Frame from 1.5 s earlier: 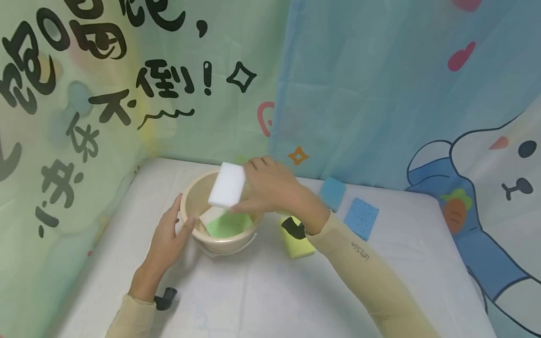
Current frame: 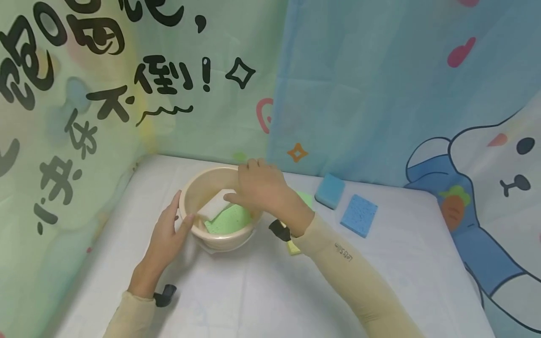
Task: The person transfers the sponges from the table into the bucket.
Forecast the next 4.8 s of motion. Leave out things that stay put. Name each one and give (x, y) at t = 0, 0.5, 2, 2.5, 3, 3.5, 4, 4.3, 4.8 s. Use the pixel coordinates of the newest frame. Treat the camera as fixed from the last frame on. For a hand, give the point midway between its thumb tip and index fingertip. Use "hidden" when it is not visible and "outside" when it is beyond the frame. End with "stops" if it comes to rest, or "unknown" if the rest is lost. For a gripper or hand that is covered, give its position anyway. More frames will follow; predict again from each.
yellow sponge: (293, 247) (293, 247) (293, 247) (293, 247) (297, 230) (296, 228) (296, 222) (297, 218) (294, 201)
right hand: (256, 186) (294, 189) (318, 227) (315, 227) (315, 228) (315, 226) (316, 220) (317, 216) (314, 201)

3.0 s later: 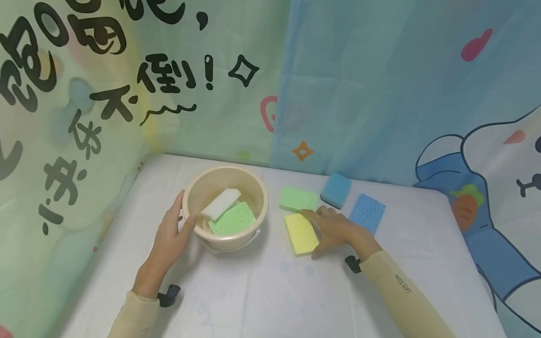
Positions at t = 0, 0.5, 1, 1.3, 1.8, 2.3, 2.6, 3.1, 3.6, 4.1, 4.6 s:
yellow sponge: (301, 233) (299, 231) (300, 225) (301, 220) (298, 203) (284, 192) (272, 189) (245, 187) (220, 199) (217, 202) (221, 201)
right hand: (320, 228) (320, 226) (322, 220) (322, 217) (319, 201) (308, 192) (297, 188) (271, 186) (249, 199) (248, 194) (273, 181)

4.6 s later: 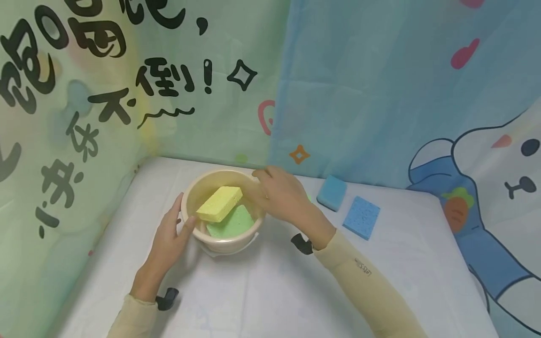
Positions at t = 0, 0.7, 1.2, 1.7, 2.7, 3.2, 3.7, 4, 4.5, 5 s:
green sponge: (293, 201) (293, 201) (293, 201) (293, 201) (291, 201) (295, 193) (296, 188) (296, 187) (292, 185) (265, 190)
right hand: (271, 183) (325, 191) (341, 196) (325, 199) (314, 201) (317, 193) (319, 190) (319, 189) (316, 188) (293, 191)

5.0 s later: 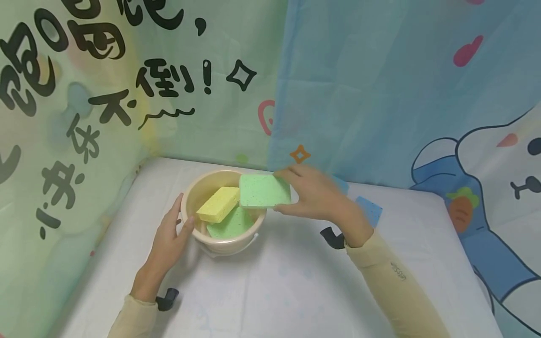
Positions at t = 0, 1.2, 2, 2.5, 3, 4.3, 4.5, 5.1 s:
green sponge: (265, 191) (234, 221) (231, 225) stops
right hand: (292, 191) (261, 202) (307, 197) (325, 196) (351, 201) (354, 193) stops

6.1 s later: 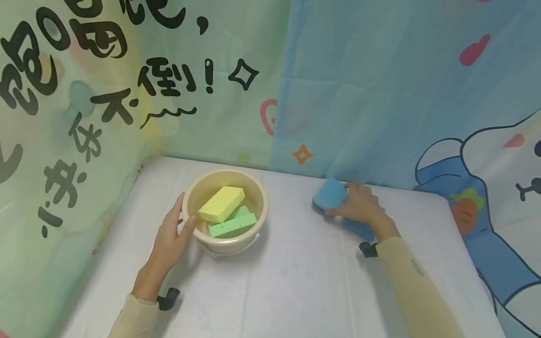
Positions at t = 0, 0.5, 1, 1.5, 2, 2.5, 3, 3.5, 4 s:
blue sponge with dark scouring pad: (330, 195) (317, 193) (303, 187) (271, 184) (225, 191) (217, 198) stops
right hand: (348, 195) (339, 193) (328, 188) (297, 184) (255, 191) (249, 195) (279, 183) (313, 185) (343, 190)

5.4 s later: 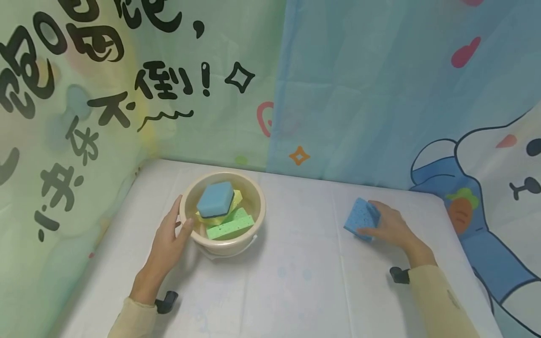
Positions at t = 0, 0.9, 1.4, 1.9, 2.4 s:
blue porous sponge: (362, 219) (357, 215) (337, 207) (304, 199) (258, 194)
right hand: (374, 212) (367, 211) (352, 203) (324, 196) (280, 193)

